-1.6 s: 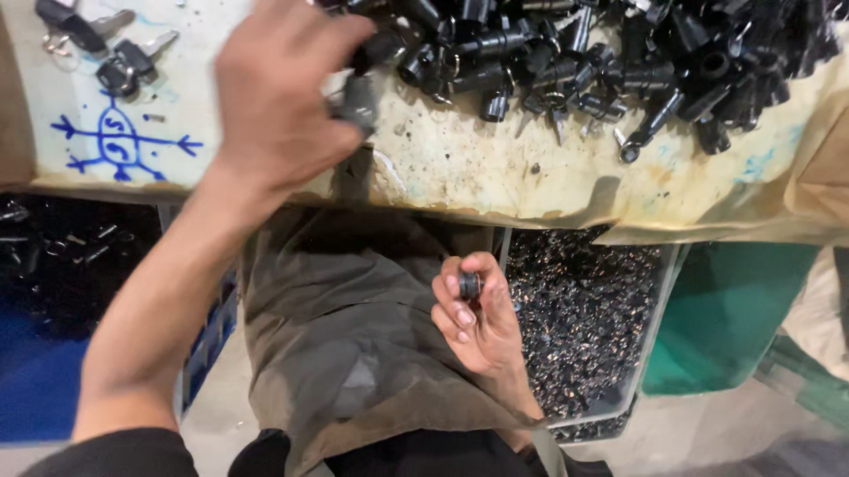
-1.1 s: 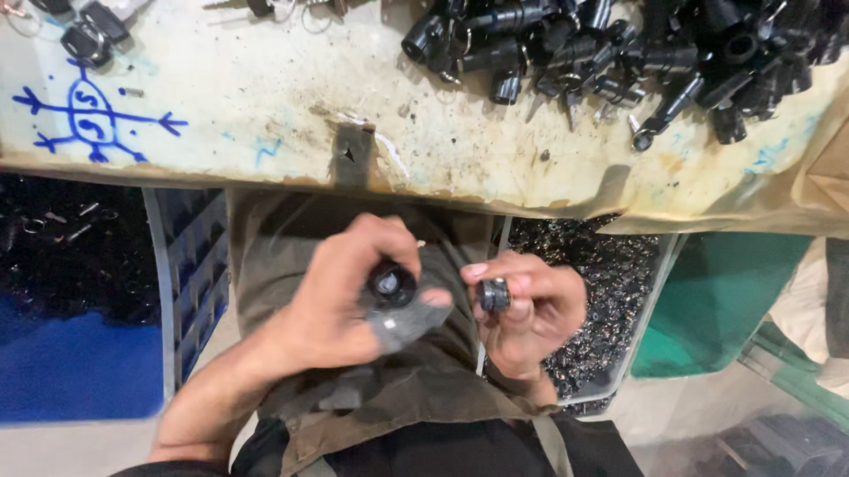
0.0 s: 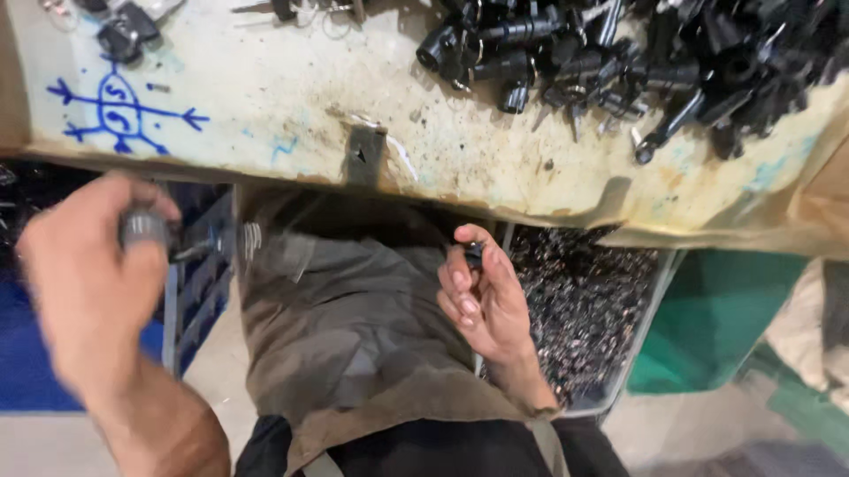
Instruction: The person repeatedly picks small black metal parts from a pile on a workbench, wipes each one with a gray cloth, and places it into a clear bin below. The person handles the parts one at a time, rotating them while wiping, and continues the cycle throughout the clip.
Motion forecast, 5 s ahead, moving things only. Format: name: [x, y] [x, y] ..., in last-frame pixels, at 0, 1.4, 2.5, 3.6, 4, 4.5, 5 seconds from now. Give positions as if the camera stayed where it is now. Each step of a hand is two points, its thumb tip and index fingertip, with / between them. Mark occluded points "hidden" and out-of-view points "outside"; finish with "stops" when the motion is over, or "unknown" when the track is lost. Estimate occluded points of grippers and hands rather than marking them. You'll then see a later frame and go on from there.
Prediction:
black lock housing with keys: hidden hidden hidden hidden hidden [538, 177] [476, 235]
handful of small black switch inserts: hidden hidden hidden hidden hidden [633, 289] [590, 263]
left hand: [141, 242]/[158, 211] [352, 143]/[351, 84] [424, 339]/[484, 231] outside [378, 65]/outside [592, 248]/[569, 183] [598, 331]/[632, 318]
right hand: [495, 247]/[461, 230] [508, 243]/[477, 225] [446, 313]/[451, 292] [533, 236]/[567, 231] [614, 268]/[615, 258] [656, 273]/[655, 262] [598, 287]/[596, 261]

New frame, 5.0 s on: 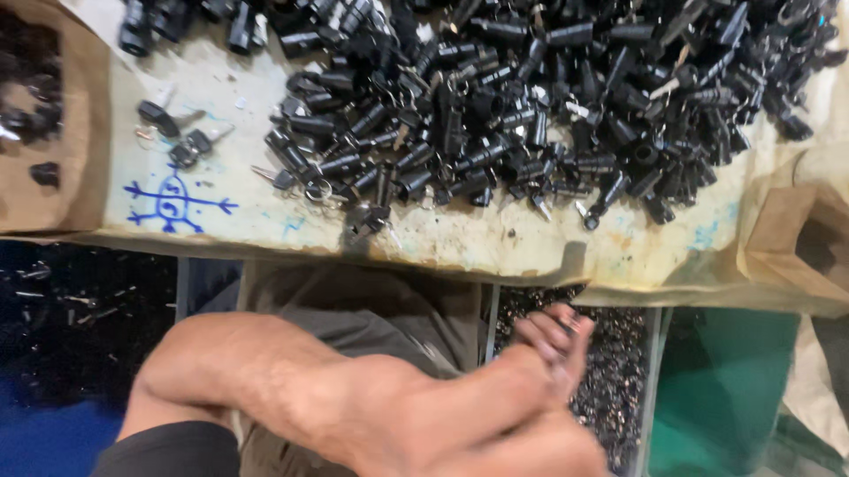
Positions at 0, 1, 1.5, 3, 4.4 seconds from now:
black lock housing with keys: [442, 286] [406, 350] hidden hidden hidden
black lock housing with keys: hidden [385, 193] [385, 193] [385, 193] [318, 208]
handful of small black switch inserts: [566, 326] [463, 357] hidden hidden [461, 333]
left hand: [525, 341]/[551, 330] [419, 377]/[432, 314] [389, 414]/[449, 307] [407, 392]/[430, 295] [363, 221]/[331, 203]
right hand: [577, 348]/[572, 324] [473, 361]/[479, 348] [420, 381]/[421, 365] [414, 369]/[424, 355] [488, 331]/[476, 320]

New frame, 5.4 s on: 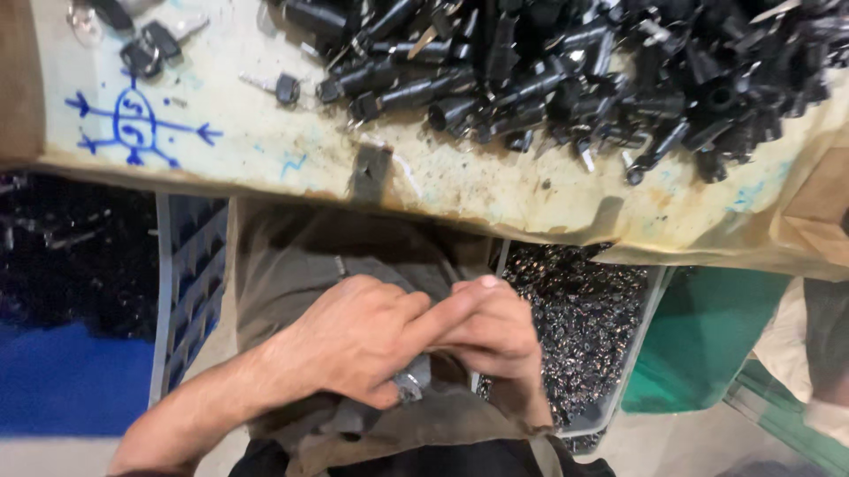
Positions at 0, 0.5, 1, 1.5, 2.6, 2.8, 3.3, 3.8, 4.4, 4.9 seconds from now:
black lock housing with keys: hidden [358, 84] [372, 182] [386, 281] hidden hidden hidden hidden hidden hidden
black lock housing with keys: hidden hidden hidden hidden [361, 75] [361, 75] [240, 188] [411, 298] [426, 324] hidden
handful of small black switch inserts: [461, 286] [448, 285] [464, 299] [460, 301] [493, 253] [448, 268] [475, 273] [464, 302] hidden hidden
left hand: [383, 385]/[462, 279] [167, 187]/[156, 151] [379, 124]/[403, 75] [410, 289]/[415, 222] [185, 289]/[138, 208] [325, 175]/[310, 110] [325, 228]/[319, 180] [415, 324]/[441, 244] [420, 366]/[462, 255] [273, 325]/[270, 225]
right hand: [435, 349]/[435, 333] [466, 239]/[434, 234] [485, 284]/[455, 273] [469, 308]/[486, 291] [504, 254]/[493, 226] [472, 262]/[445, 246] [496, 273]/[475, 246] [464, 304]/[472, 283] [427, 333]/[443, 321] [475, 292]/[482, 269]

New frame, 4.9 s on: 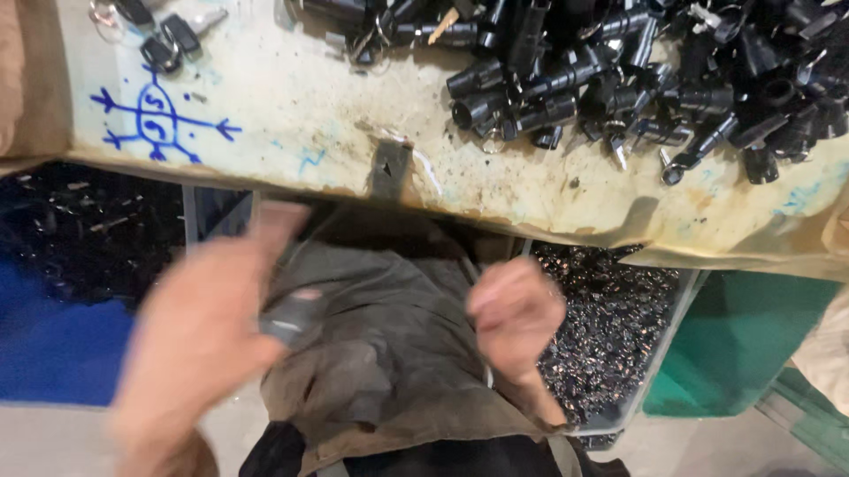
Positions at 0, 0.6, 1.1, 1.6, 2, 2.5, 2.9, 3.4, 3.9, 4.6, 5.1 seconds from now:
black lock housing with keys: [334, 7] [319, 133] [303, 261] hidden hidden hidden hidden hidden hidden hidden hidden
black lock housing with keys: hidden hidden hidden hidden hidden hidden [349, 96] [454, 320] hidden hidden hidden
handful of small black switch inserts: hidden [521, 299] [488, 313] [489, 297] [491, 285] [493, 271] [500, 275] [467, 313] hidden hidden hidden
left hand: [292, 320]/[290, 221] [294, 36]/outside [371, 258]/[338, 217] [414, 363]/[483, 259] [350, 323]/[382, 226] [427, 89]/[464, 31] [383, 136]/[371, 96] [450, 347]/[497, 238] [461, 348]/[519, 231] [218, 301]/[140, 191] outside
right hand: [497, 296]/[505, 272] [535, 302]/[519, 261] [508, 322]/[509, 301] [445, 341]/[448, 325] [433, 314]/[440, 299] [511, 284]/[485, 255] [523, 286]/[508, 249] [468, 320]/[484, 313] [493, 314]/[512, 308] [593, 267]/[631, 262] [551, 249]/[596, 242]

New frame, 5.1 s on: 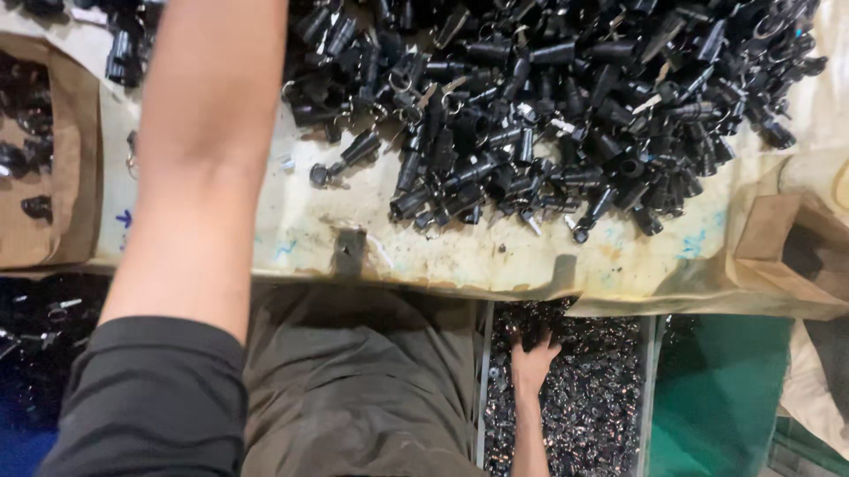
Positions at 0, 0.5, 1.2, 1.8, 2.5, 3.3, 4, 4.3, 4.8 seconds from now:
black lock housing with keys: hidden hidden hidden [292, 274] [393, 371] hidden hidden hidden hidden
black lock housing with keys: hidden hidden hidden [247, 211] [247, 211] [247, 211] [204, 227] [345, 359] [401, 392]
handful of small black switch inserts: hidden [537, 329] [595, 384] [452, 355] [431, 356] [406, 356] [428, 351] [432, 345] hidden
left hand: [361, 71]/[346, 7] [390, 39]/[370, 11] [324, 208]/[356, 159] [350, 296]/[335, 264] [395, 393]/[413, 307] [187, 382]/[144, 319] [239, 250]/[216, 215] [381, 368]/[365, 331] [406, 420]/[427, 320]
right hand: [514, 318]/[554, 308] [524, 320]/[544, 304] [629, 364]/[623, 356] [471, 337]/[457, 322] [410, 377]/[420, 363] [410, 323]/[391, 333] [445, 333]/[421, 313] [449, 346]/[443, 329] [415, 398]/[417, 386]

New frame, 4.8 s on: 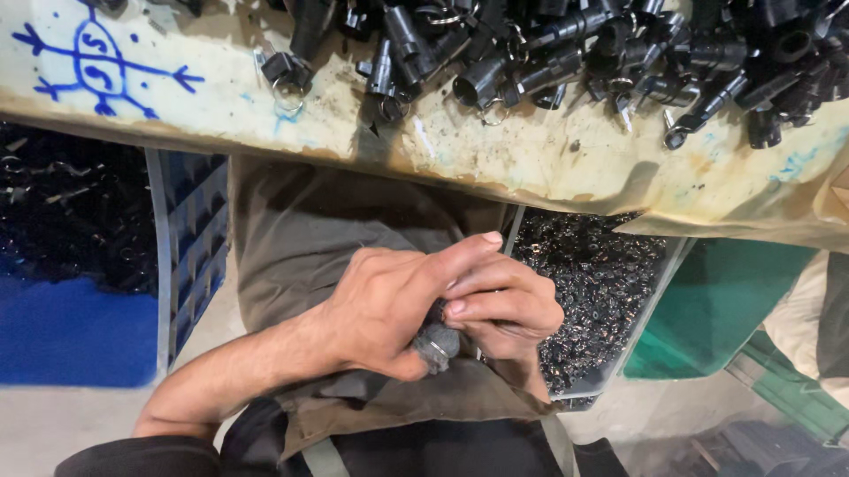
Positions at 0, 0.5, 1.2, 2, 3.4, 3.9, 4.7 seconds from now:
black lock housing with keys: [436, 313] [446, 331] [445, 325] [443, 319] [422, 272] [410, 270] [366, 233]
handful of small black switch inserts: hidden hidden hidden [497, 321] [445, 284] [457, 283] [448, 278]
left hand: [435, 338]/[482, 234] [449, 356]/[492, 253] [423, 382]/[527, 298] [438, 343]/[486, 231] [436, 300]/[440, 255] [367, 301]/[406, 247] [375, 248]/[402, 224]
right hand: [449, 317]/[455, 306] [449, 335]/[464, 325] [459, 348]/[480, 334] [449, 309]/[460, 301] [418, 293]/[417, 261] [426, 294]/[434, 279] [429, 288]/[431, 277]

